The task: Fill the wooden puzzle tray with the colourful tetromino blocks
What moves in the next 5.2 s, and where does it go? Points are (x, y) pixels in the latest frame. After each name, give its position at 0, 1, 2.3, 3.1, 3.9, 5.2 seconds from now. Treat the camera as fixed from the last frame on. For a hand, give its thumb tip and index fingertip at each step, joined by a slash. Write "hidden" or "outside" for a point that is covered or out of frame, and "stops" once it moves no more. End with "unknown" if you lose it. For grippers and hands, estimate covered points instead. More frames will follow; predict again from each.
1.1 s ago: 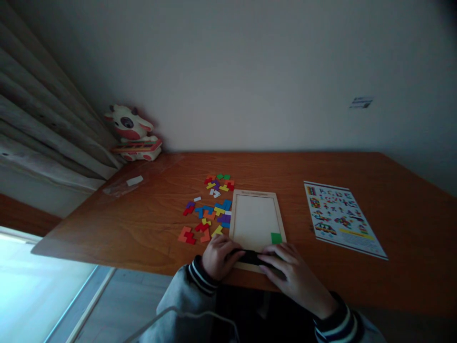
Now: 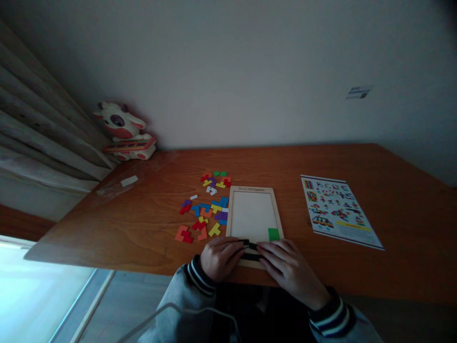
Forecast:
left hand: (242, 251)/(246, 245) (243, 255)/(245, 254) (244, 253)/(246, 250) (244, 255)/(244, 252) (229, 238)/(233, 230) (250, 269)/(251, 253)
right hand: (264, 259)/(256, 251) (264, 259)/(259, 251) (271, 249)/(269, 247) (261, 262)/(256, 256) (264, 245)/(260, 241) (264, 256)/(263, 252)

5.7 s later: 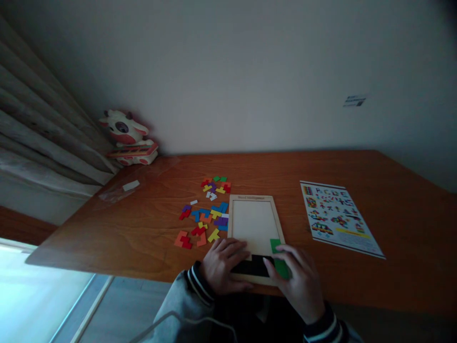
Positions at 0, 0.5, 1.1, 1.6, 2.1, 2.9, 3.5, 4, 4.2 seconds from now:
left hand: (253, 290)/(249, 255) (251, 289)/(254, 255) (253, 289)/(251, 249) (252, 289)/(255, 256) (241, 253)/(242, 229) (218, 181)/(217, 176) (227, 181)/(225, 177) unknown
right hand: (269, 261)/(274, 258) (269, 271)/(266, 254) (272, 267)/(272, 252) (267, 274)/(262, 261) (269, 272)/(266, 258) (274, 267)/(273, 256) (275, 266)/(274, 257) stops

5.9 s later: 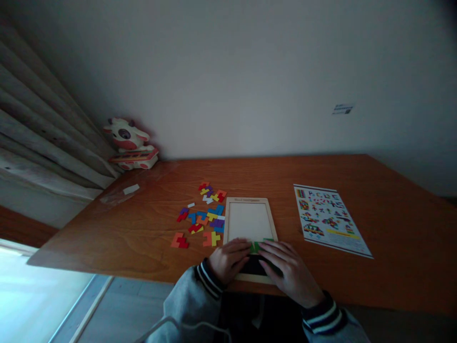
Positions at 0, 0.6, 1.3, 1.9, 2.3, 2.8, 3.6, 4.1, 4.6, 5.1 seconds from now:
left hand: (248, 259)/(255, 252) (251, 262)/(256, 258) (230, 237)/(236, 234) (234, 245)/(238, 239) (225, 250)/(229, 241) (204, 236)/(204, 225) (205, 240)/(197, 226) (207, 242)/(199, 228) (211, 247)/(211, 237) (211, 247)/(211, 236)
right hand: (263, 261)/(257, 253) (265, 259)/(260, 256) (278, 247)/(273, 236) (276, 245)/(277, 234) (284, 246)/(287, 238) (276, 246)/(278, 236) (275, 246)/(274, 236) stops

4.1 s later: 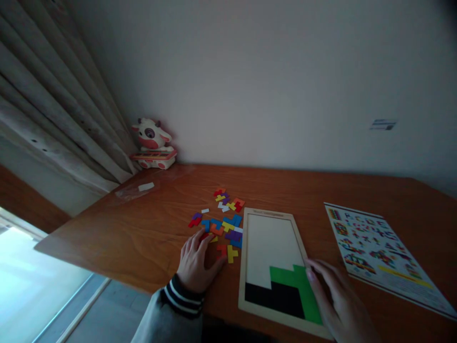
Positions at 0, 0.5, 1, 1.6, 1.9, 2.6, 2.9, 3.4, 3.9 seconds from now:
orange U-shaped block: (188, 248) (188, 248) (188, 248) hidden hidden hidden hidden hidden (207, 251)
red zigzag block: (209, 236) (209, 236) (209, 236) hidden hidden (214, 242) (218, 243) (224, 244) (224, 245)
left hand: (221, 256)/(214, 237) (227, 263)/(227, 250) (226, 262)/(227, 249) (222, 258)/(223, 245) (221, 257)/(224, 245) (220, 256)/(222, 245) (221, 257)/(222, 244) (218, 253)/(223, 244) (209, 257)/(206, 243)

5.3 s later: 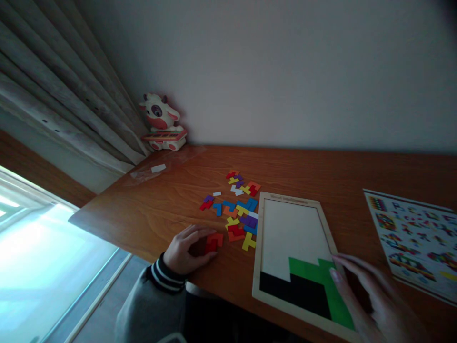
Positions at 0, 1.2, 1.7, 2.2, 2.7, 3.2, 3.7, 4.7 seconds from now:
orange U-shaped block: (217, 239) (275, 254) (272, 251) (267, 254) (268, 261) stops
red zigzag block: (211, 246) (272, 257) (273, 262) (286, 259) (280, 265) (282, 270) stops
red zigzag block: (236, 230) (236, 230) (236, 230) (236, 230) (236, 230) (236, 230) (236, 230) (243, 237)
left hand: (214, 251)/(216, 232) (281, 269)/(270, 260) (273, 260)/(269, 262) (266, 256)/(266, 241) (267, 257)/(270, 253) (262, 275)/(283, 272) (264, 280)/(282, 277) (241, 242)/(246, 235)
right hand: (336, 281)/(334, 260) (282, 274)/(280, 263) (279, 269)/(275, 263) (292, 264)/(283, 254) (288, 266)/(281, 261) (296, 267)/(287, 256) (306, 284)/(298, 268) (311, 283)/(304, 265)

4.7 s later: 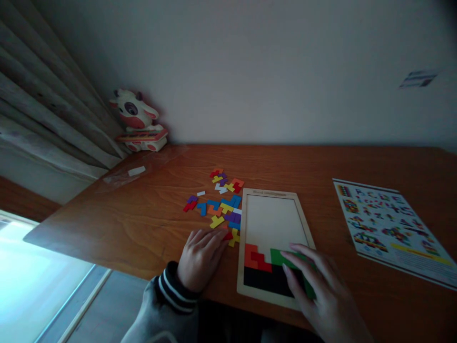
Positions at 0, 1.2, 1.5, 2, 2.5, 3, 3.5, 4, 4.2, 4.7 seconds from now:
red zigzag block: (227, 235) (264, 249) (274, 262) (278, 253) (263, 249) (271, 245) (262, 250) stops
left hand: (225, 241)/(229, 232) (258, 255)/(265, 252) (264, 266)/(272, 264) (258, 260)/(273, 254) (264, 265)/(266, 249) (257, 261)/(262, 255) (258, 265)/(263, 264) (257, 265)/(264, 259) (245, 256)/(252, 247) (194, 207)/(195, 200)
right hand: (290, 271)/(283, 255) (291, 271)/(285, 255) (280, 273)/(274, 255) (284, 262)/(285, 244) (273, 265)/(266, 249) (275, 254)/(273, 243) (276, 262)/(263, 245) (278, 265)/(266, 249) (278, 266)/(270, 246) (278, 266)/(275, 244)

